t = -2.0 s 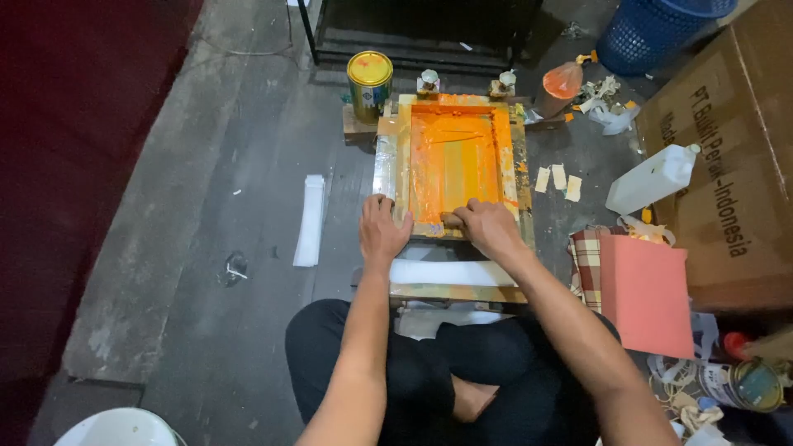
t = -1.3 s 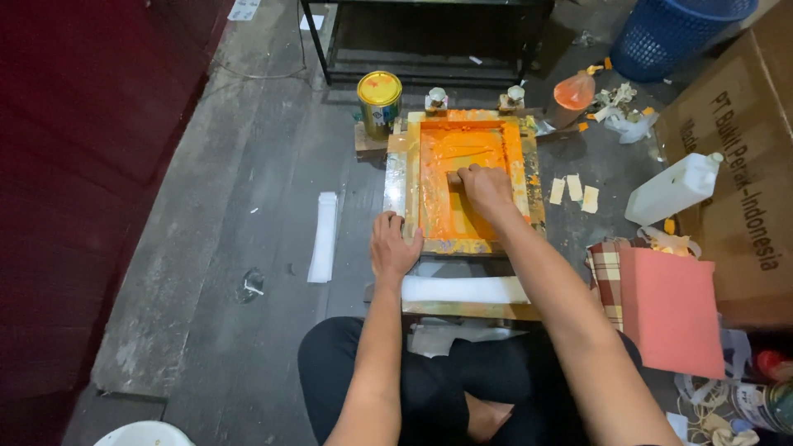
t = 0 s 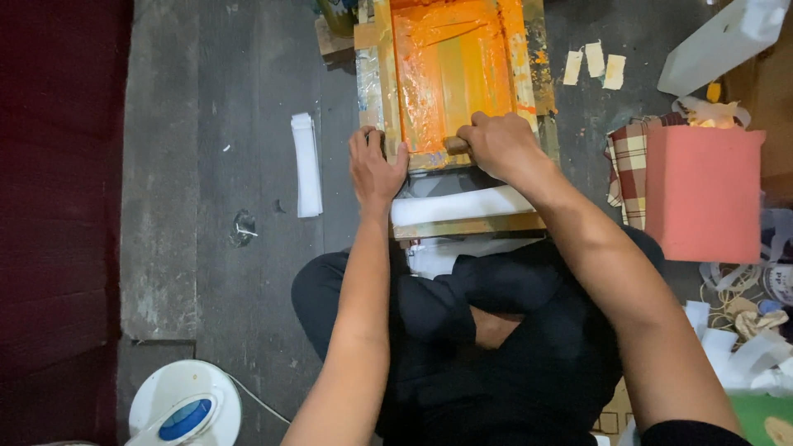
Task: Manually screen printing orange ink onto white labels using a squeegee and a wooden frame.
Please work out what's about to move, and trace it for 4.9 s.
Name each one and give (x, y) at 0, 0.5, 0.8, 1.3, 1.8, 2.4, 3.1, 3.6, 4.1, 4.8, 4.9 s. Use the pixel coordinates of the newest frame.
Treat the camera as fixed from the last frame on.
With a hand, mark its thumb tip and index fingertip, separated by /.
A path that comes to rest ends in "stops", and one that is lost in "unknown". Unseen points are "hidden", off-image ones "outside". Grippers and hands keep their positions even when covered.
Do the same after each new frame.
wooden squeegee: (470, 144) (462, 86) (449, 52) (456, 92) (465, 140) (463, 124) (452, 64) (467, 126) (470, 144) (455, 50) (452, 43)
right hand: (477, 141)/(466, 141) (477, 94)/(474, 82) (443, 33)/(452, 41) (454, 92)/(454, 86) (461, 138)/(464, 133) (476, 131)/(468, 126) (458, 61)/(453, 56) (470, 133)/(465, 122) (477, 151)/(469, 142) (459, 60)/(451, 45) (453, 46)/(447, 37)

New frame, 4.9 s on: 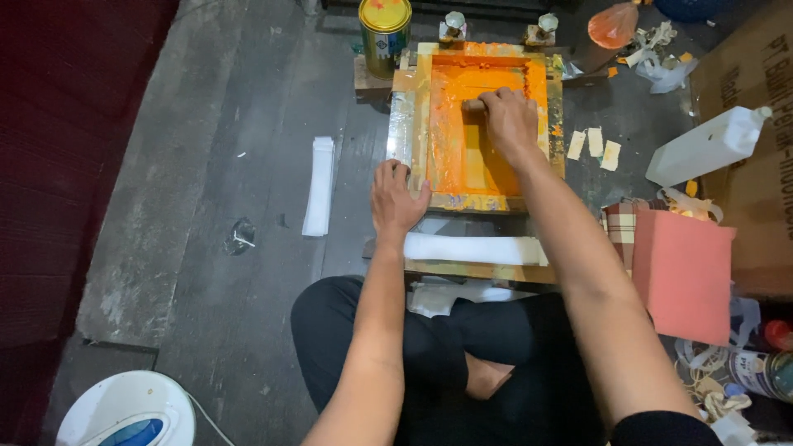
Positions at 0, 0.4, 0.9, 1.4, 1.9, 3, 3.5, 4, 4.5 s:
wooden squeegee: (484, 105) (484, 139) (488, 181) (491, 193) (494, 134) (482, 156) (488, 185) (504, 184) (590, 140)
right hand: (486, 108)/(481, 100) (489, 142)/(481, 135) (490, 183)/(485, 173) (494, 197)/(488, 187) (503, 144)/(503, 132) (489, 163)/(480, 155) (487, 194)/(480, 185) (482, 204)/(475, 185) (523, 160)/(536, 139)

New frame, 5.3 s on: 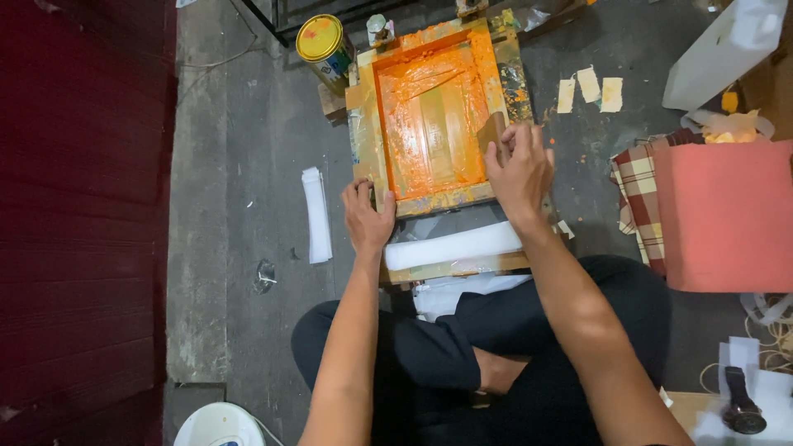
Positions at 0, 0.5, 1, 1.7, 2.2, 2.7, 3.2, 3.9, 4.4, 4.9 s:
wooden screen frame with orange ink: (435, 120) (435, 120) (422, 121) (439, 117) (426, 99) (415, 86) (415, 78) (419, 85) (434, 108) (439, 114)
translucent white label strip: hidden hidden hidden hidden (393, 204) (393, 204) (421, 174) (436, 176) (463, 278) (453, 248)
left hand: (393, 193)/(377, 189) (385, 189)/(371, 188) (391, 198)/(376, 179) (397, 215)/(397, 193) (379, 194)/(364, 171) (362, 165)/(341, 146) (352, 157)/(329, 136) (358, 162)/(356, 134) (389, 209)/(389, 187) (387, 205)/(368, 195)
right hand: (493, 145)/(505, 142) (483, 156)/(502, 142) (503, 189)/(530, 160) (525, 195)/(525, 179) (522, 183)/(529, 144) (518, 179)/(524, 141) (446, 203)/(436, 173) (461, 206)/(454, 199) (490, 248)/(485, 253) (478, 249)/(481, 246)

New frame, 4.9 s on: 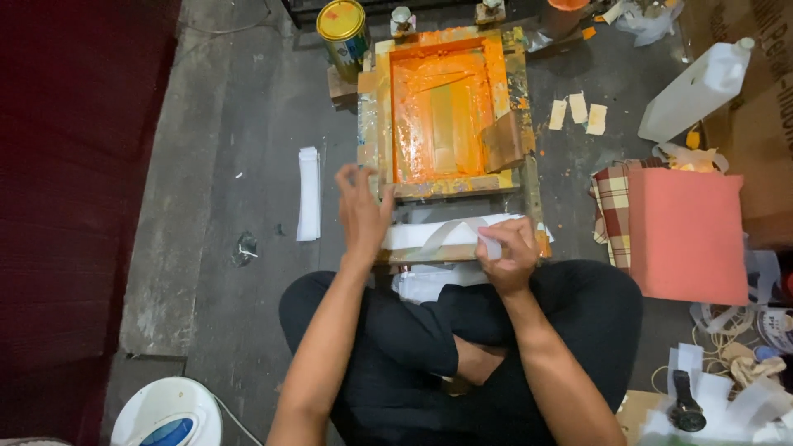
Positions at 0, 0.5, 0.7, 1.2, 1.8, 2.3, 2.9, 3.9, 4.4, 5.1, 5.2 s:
wooden screen frame with orange ink: (444, 114) (444, 114) (444, 114) (444, 114) (444, 114) (444, 114) (444, 114) (444, 114) (441, 117) (441, 91) (443, 85)
translucent white label strip: (456, 229) (366, 204) (306, 166) (303, 174) (295, 183) (304, 195) stops
translucent white label strip: hidden hidden hidden hidden hidden hidden (455, 230) (505, 205) (517, 204) (465, 248) (460, 238)
left hand: (392, 188)/(375, 175) (369, 201)/(372, 197) (309, 164)/(310, 159) (308, 172)/(290, 167) (316, 167)/(285, 150) (426, 208)/(433, 181) (449, 248)/(446, 214) (495, 241)/(477, 208) (397, 207)/(398, 181) (381, 167)/(382, 142) (380, 157)/(381, 132)
right hand: (477, 234)/(480, 232) (428, 274)/(419, 271) (461, 242)/(460, 258) (460, 231)/(447, 244) (537, 201)/(532, 190) (415, 230)/(419, 194) (564, 208)/(566, 187) (488, 208)/(493, 201) (514, 211)/(533, 208) (485, 258)/(466, 253) (478, 247)/(459, 238)

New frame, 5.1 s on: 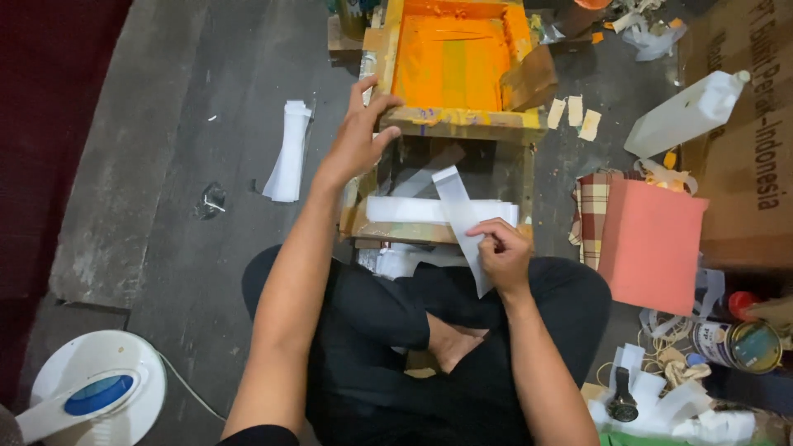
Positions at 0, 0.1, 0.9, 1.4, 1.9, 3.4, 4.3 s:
wooden squeegee: (529, 79) (529, 79) (529, 79) (529, 79) (529, 79) (517, 134) (454, 70)
wooden screen frame with orange ink: (457, 63) (460, 57) (465, 45) (469, 48) (463, 48) (459, 94) (466, 90)
translucent white label strip: (465, 230) (461, 219) (444, 143) (448, 143) (447, 141) hidden hidden
left hand: (393, 133)/(398, 106) (394, 122)/(399, 94) (399, 100)/(359, 54) (402, 97)/(367, 54) (399, 100)/(366, 56) (401, 182)/(402, 160) (421, 178)/(414, 149)
right hand: (488, 242)/(470, 235) (482, 230)/(465, 219) (443, 178)/(444, 148) (440, 182)/(441, 155) (441, 180)/(440, 152) (522, 139)/(542, 130) (471, 73)/(471, 67)

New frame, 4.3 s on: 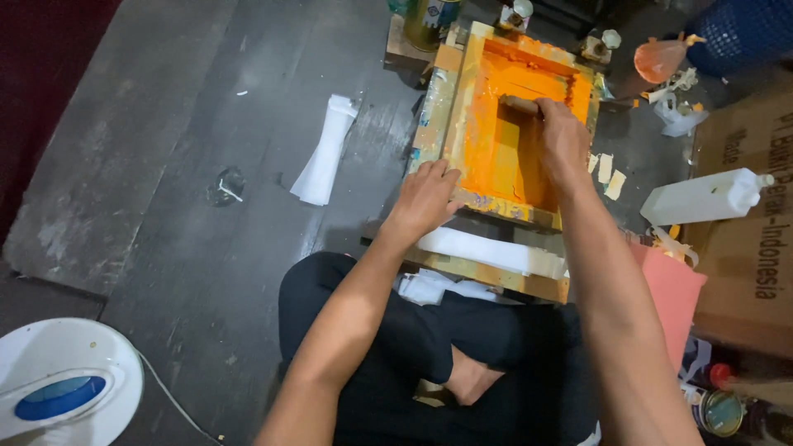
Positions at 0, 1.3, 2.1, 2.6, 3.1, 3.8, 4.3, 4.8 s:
wooden squeegee: (525, 108) (525, 204) (549, 143) (535, 113) (522, 186) (521, 204) (543, 136) (539, 157)
left hand: (459, 204)/(456, 173) (464, 203)/(454, 181) (462, 209)/(454, 187) (456, 206)/(451, 185) (462, 216)/(454, 193) (462, 204)/(458, 182) (461, 180)/(453, 176) (455, 166)/(460, 149)
right hand: (535, 113)/(535, 106) (528, 202)/(520, 191) (526, 150)/(523, 135) (519, 113)/(517, 108) (503, 181)/(500, 177) (511, 197)/(508, 187) (532, 140)/(531, 129) unknown

